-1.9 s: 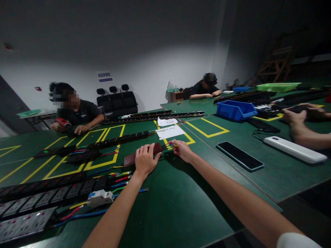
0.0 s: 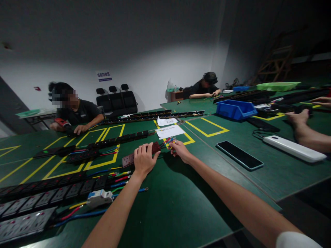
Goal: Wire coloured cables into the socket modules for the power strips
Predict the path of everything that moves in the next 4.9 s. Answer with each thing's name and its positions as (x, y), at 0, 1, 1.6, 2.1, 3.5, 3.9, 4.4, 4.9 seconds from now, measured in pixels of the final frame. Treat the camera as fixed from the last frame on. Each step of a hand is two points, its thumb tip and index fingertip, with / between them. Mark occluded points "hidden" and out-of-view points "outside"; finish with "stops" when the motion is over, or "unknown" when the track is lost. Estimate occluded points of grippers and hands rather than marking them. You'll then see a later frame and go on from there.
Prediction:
right hand: (169, 144)/(169, 145) (175, 139)/(173, 140) (176, 137)/(173, 139) (173, 140)/(173, 140) (171, 141)/(168, 141) (173, 138)/(168, 141) stops

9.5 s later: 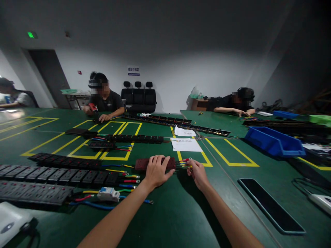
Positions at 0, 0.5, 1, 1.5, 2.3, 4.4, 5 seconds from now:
right hand: (186, 161)/(184, 162) (186, 162)/(184, 163) (186, 163)/(184, 164) (194, 160)/(192, 160) (193, 161)/(189, 163) (186, 205)/(174, 199) (192, 172)/(188, 164)

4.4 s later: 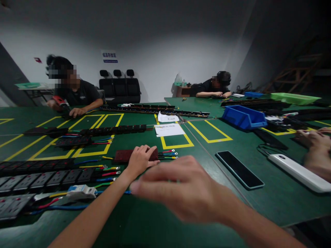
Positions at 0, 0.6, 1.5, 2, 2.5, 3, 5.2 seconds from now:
dark red socket module with coloured wires: (137, 156) (135, 156) (135, 155) (135, 156) (136, 156) (135, 155) (72, 143)
left hand: (156, 158)/(155, 148) (158, 160)/(154, 146) (158, 159)/(153, 145) (159, 160)/(154, 146) (158, 161)/(154, 148) (159, 159)/(152, 145) (82, 148)/(84, 138)
right hand: (162, 187)/(148, 183) (173, 154)/(169, 147) (175, 149)/(177, 152) (174, 150)/(176, 153) (172, 151)/(174, 156) (174, 147)/(173, 152) (179, 149)/(177, 153)

